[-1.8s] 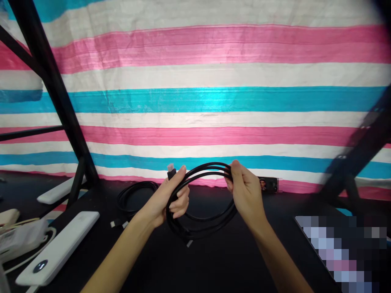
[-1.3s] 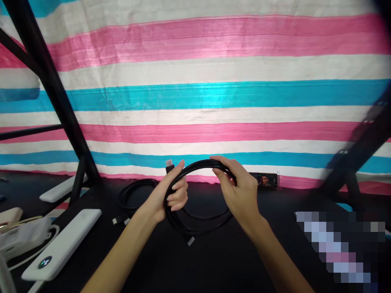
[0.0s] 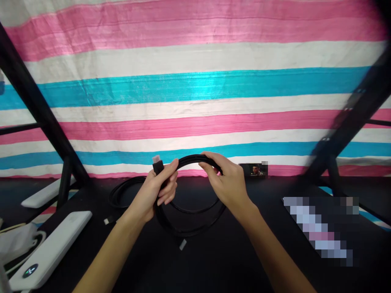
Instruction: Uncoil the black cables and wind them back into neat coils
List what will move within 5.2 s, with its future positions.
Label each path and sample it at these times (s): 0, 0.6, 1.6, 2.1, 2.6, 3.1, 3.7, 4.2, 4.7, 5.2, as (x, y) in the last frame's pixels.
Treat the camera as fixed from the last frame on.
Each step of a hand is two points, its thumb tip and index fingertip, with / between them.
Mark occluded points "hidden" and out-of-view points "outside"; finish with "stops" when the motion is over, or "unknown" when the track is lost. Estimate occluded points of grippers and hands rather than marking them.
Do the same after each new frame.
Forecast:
black coiled HDMI cable: (191, 195) (191, 199) (190, 181) (194, 168) (193, 166) (194, 180) (195, 181) (195, 184) (194, 189) (198, 192)
left hand: (179, 160)/(172, 183) (175, 159)/(172, 187) (168, 154)/(161, 180) (176, 159)/(175, 170) (173, 164)/(166, 188) (173, 160)/(155, 184) (162, 151)/(159, 180) (168, 154)/(155, 185) (177, 160)/(157, 190) (185, 171)/(168, 196)
right hand: (203, 160)/(199, 157) (199, 168)/(195, 169) (214, 150)/(212, 163) (228, 149)/(224, 172) (228, 151)/(222, 170) (229, 141)/(206, 147) (221, 146)/(208, 143) (210, 157)/(205, 145) (203, 165)/(198, 163) (199, 168)/(196, 168)

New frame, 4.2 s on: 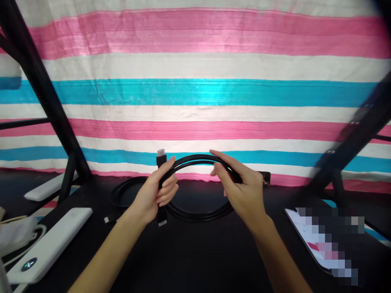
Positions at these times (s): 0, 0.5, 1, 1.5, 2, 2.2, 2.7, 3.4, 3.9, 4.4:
black coiled HDMI cable: (200, 188) (201, 193) (206, 197) (202, 199) (195, 194) (185, 174) (188, 167) (201, 198) (194, 198) (193, 197)
left hand: (175, 157)/(161, 186) (184, 163)/(163, 191) (192, 175)/(173, 198) (193, 190)/(163, 202) (184, 170)/(163, 189) (164, 160)/(154, 183) (171, 162)/(173, 180) (203, 209)/(201, 214) (220, 211)/(231, 237) (192, 223)/(194, 211)
right hand: (217, 162)/(212, 151) (209, 170)/(204, 168) (206, 173)/(202, 172) (199, 177)/(196, 175) (201, 168)/(199, 164) (200, 168)/(199, 164) (208, 174)/(204, 167) (214, 194)/(211, 192) (210, 191)/(207, 185) (203, 224)/(193, 204)

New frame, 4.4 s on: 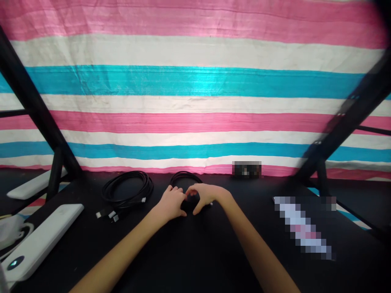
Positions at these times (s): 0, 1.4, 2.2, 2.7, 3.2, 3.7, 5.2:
black coiled HDMI cable: (128, 190) (126, 190) (125, 181) (153, 159) (165, 164) (175, 166) (164, 165)
left hand: (185, 214)/(187, 202) (147, 175)/(140, 172) (122, 160)/(118, 164) (121, 131)/(123, 149) (132, 138)/(128, 155) (146, 142)/(133, 158) (111, 140)/(89, 143)
right hand: (196, 215)/(186, 197) (195, 197)/(191, 190) (195, 197)/(191, 190) (178, 181)/(181, 159) (188, 159)/(184, 165) (202, 150)/(189, 157) (251, 131)/(251, 133)

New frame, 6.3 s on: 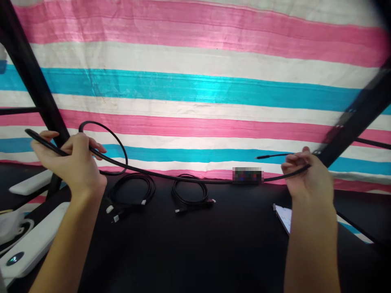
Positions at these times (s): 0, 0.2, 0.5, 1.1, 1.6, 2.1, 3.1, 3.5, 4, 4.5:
black coiled HDMI cable: (168, 175) (172, 181) (172, 205) (176, 188) (183, 188) (191, 199) (191, 184) (213, 157) (191, 155) (187, 176)
left hand: (86, 146)/(55, 137) (92, 144)/(64, 135) (115, 141)/(96, 131) (160, 180)/(166, 172) (168, 158)/(174, 160) (176, 158)/(183, 159) (167, 150)/(162, 173) (183, 162)/(172, 156) (174, 161)/(170, 176) (171, 159)/(156, 175)
right hand: (300, 145)/(307, 153) (297, 148)/(306, 155) (287, 148)/(279, 142) (206, 168)/(189, 168) (203, 170)/(187, 172) (210, 168)/(198, 162) (214, 154)/(225, 170) (245, 151)/(251, 177) (218, 151)/(224, 172) (203, 157)/(210, 143)

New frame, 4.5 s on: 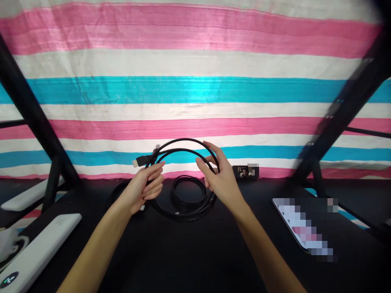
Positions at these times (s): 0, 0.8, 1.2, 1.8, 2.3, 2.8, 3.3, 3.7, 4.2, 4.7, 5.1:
black coiled HDMI cable: (182, 179) (184, 199) (184, 191) (189, 190) (192, 194) (193, 193) (193, 190) (194, 202) (191, 201) (190, 192) (176, 172)
left hand: (165, 163)/(151, 180) (181, 175)/(164, 188) (169, 159)/(179, 175) (170, 159)/(175, 176) (177, 162)/(166, 191) (169, 157)/(178, 180) (156, 151)/(166, 165) (163, 154)/(176, 169) (166, 158)/(172, 168) (177, 163)/(176, 178) (146, 153)/(148, 163)
right hand: (197, 159)/(203, 144) (189, 167)/(184, 166) (202, 158)/(197, 158) (205, 156)/(198, 152) (194, 164)/(196, 170) (198, 161)/(199, 163) (201, 158)/(203, 162) (185, 180)/(190, 182) (189, 171)/(194, 174) (202, 157)/(208, 159) (196, 155)/(190, 158)

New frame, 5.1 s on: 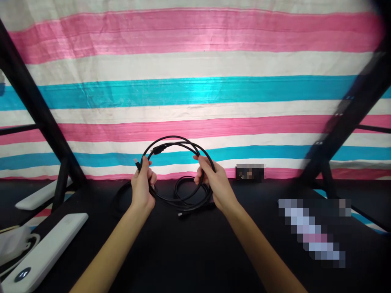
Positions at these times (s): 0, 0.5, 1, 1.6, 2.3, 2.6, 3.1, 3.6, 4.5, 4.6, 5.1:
black coiled HDMI cable: (178, 173) (206, 186) (182, 180) (181, 176) (188, 196) (183, 197) (186, 195) (188, 196) (187, 199) (187, 199) (187, 186)
left hand: (149, 155)/(151, 164) (177, 166)/(159, 147) (155, 158)/(138, 184) (163, 159)/(155, 178) (161, 154)/(160, 175) (159, 154)/(167, 172) (162, 158)/(175, 152) (172, 164)/(177, 157) (165, 170)/(181, 154) (165, 170)/(180, 155) (174, 162)/(174, 164)
right hand: (197, 156)/(192, 159) (211, 155)/(208, 169) (193, 163)/(198, 173) (199, 159)/(213, 174) (202, 158)/(211, 170) (200, 157)/(194, 154) (202, 162)/(200, 145) (205, 162)/(196, 151) (200, 165)/(193, 152) (201, 165)/(193, 153) (207, 154)/(203, 148)

